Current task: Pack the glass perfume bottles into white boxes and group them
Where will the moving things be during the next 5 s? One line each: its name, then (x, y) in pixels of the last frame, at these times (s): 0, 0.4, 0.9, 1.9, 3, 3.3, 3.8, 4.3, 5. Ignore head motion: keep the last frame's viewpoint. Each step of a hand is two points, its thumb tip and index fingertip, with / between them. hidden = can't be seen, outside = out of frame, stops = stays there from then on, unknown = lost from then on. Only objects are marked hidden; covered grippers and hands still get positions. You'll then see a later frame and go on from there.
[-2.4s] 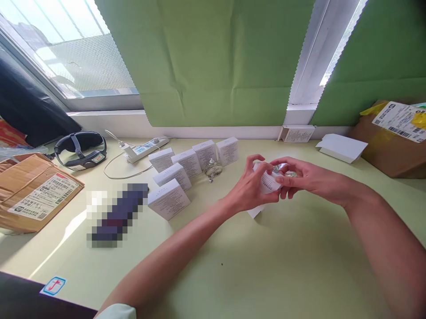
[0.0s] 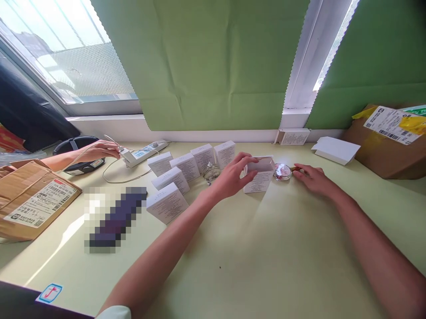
white perfume box: (258, 175) (258, 177) (258, 176) (260, 179) (260, 179) (260, 179) (263, 183) stops
glass perfume bottle with gold cap: (284, 172) (283, 175) (283, 175) (294, 168) (281, 181) (282, 181) (289, 158) (269, 169) (265, 177)
left hand: (254, 173)/(260, 164) (253, 173)/(261, 162) (253, 174)/(262, 161) (256, 177)/(264, 163) (256, 177)/(263, 163) (257, 176)/(264, 163) (255, 177)/(266, 168) (254, 180)/(269, 167) (254, 179)/(269, 165)
right hand: (295, 170)/(294, 166) (292, 174)/(290, 176) (283, 183)/(278, 169) (300, 154)/(302, 158) (275, 171)/(270, 170) (277, 183)/(273, 169) (290, 164)/(292, 138) (275, 174)/(270, 164) (271, 181)/(263, 183)

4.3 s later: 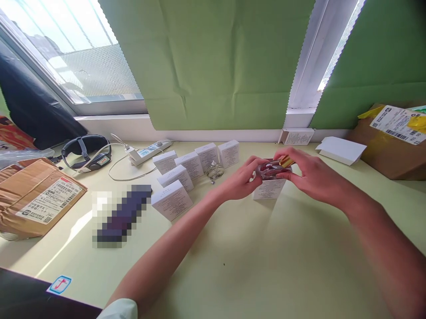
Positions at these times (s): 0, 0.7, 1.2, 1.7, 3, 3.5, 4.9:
glass perfume bottle with gold cap: (274, 167) (269, 175) (269, 176) (268, 177) hidden hidden hidden
right hand: (279, 172)/(275, 162) (275, 179)/(267, 182) (292, 162)/(288, 162) (288, 173)/(276, 175) (274, 176)/(269, 175) (276, 167)/(266, 166) (276, 176)/(266, 172)

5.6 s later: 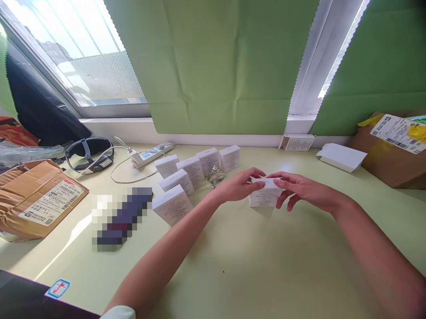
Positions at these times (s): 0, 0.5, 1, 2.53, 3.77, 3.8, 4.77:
white perfume box: (265, 192) (264, 194) (264, 194) (266, 190) (250, 153) stops
white box with flower picture: (298, 143) (298, 143) (298, 143) (298, 143) (295, 145) (295, 145) (260, 189)
left hand: (267, 183)/(266, 178) (268, 184)/(269, 182) (269, 183)/(270, 183) (270, 179)/(272, 171) (276, 169)/(276, 156) (275, 176)/(275, 164) (262, 201)/(252, 181)
right hand: (275, 180)/(265, 179) (274, 182)/(265, 180) (272, 184)/(265, 181) (311, 169)/(305, 168) unknown

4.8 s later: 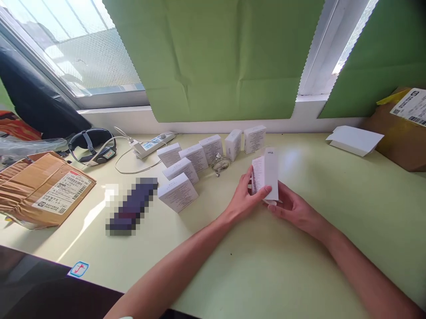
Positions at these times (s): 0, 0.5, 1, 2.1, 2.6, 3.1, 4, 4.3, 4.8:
white box with flower picture: (265, 175) (272, 186) (282, 178) (282, 179) (281, 181) (282, 179) (272, 198) (271, 199) (266, 199)
left hand: (267, 186)/(256, 167) (251, 176)/(273, 185) (259, 182)/(259, 168) (262, 185)/(261, 171) (264, 188)/(260, 174) (270, 197)/(264, 170) (264, 186)/(260, 171) (265, 190)/(266, 174) (262, 192)/(261, 190)
right hand: (270, 205)/(265, 177) (285, 182)/(278, 176) (291, 178)/(286, 171) (292, 179)/(284, 172) (290, 179)/(281, 172) (293, 178)/(285, 173) (275, 195)/(280, 168) (276, 197)/(274, 173) (290, 191)/(286, 198)

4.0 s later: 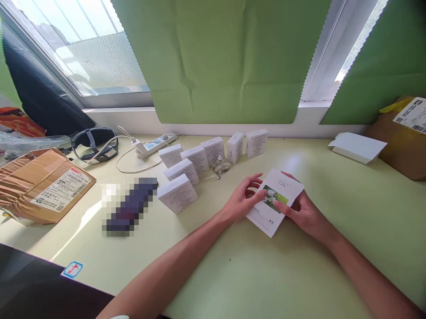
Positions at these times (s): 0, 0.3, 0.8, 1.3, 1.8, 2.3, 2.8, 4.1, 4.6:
white box with flower picture: (274, 202) (274, 204) (269, 203) (277, 201) (270, 200) (273, 199) (276, 206) (302, 178) (302, 178)
clear glass perfume bottle: (222, 167) (222, 167) (222, 167) (222, 167) (222, 167) (222, 167) (222, 167) (267, 189) (272, 195)
small spray nozzle: (219, 177) (219, 177) (219, 177) (219, 177) (219, 177) (219, 177) (219, 177) (219, 177) (228, 177)
left hand: (267, 190)/(263, 175) (268, 194)/(268, 177) (265, 195)/(263, 193) (271, 201)/(275, 188) (254, 194)/(267, 186) (258, 201)/(267, 176) (255, 188)/(256, 176) (262, 191)/(260, 178) (222, 185)/(228, 171)
right hand: (278, 199)/(283, 172) (279, 201)/(277, 177) (294, 195)/(290, 203) (284, 215)/(279, 181) (274, 218)/(275, 177) (276, 216)/(277, 175) (282, 207)/(278, 185) (271, 201)/(272, 184) (270, 201)/(271, 198)

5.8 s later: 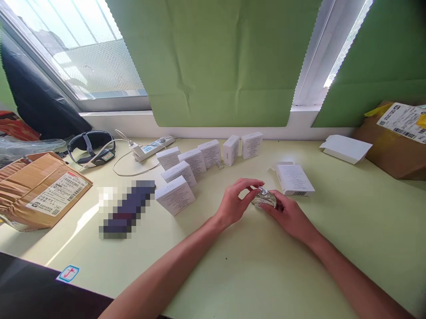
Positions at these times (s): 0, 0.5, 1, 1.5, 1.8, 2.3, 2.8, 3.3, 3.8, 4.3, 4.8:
silver bottle cap: (220, 164) (220, 164) (220, 164) (220, 164) (220, 164) (219, 164) (225, 172) (243, 175) (262, 189) stops
left hand: (258, 191)/(264, 185) (262, 194)/(271, 187) (263, 199)/(273, 194) (263, 196)/(262, 189) (243, 180)/(245, 177) (227, 179)/(225, 168) (227, 180)/(230, 171) (241, 180)/(242, 174) (258, 197)/(265, 185) (263, 201)/(263, 181) (263, 200)/(266, 192)
right hand: (263, 203)/(261, 199) (262, 205)/(259, 199) (262, 205)/(261, 192) (267, 205)/(262, 192) (267, 205)/(261, 192) (267, 204)/(261, 193) (264, 206)/(265, 184) (263, 205)/(262, 190) stops

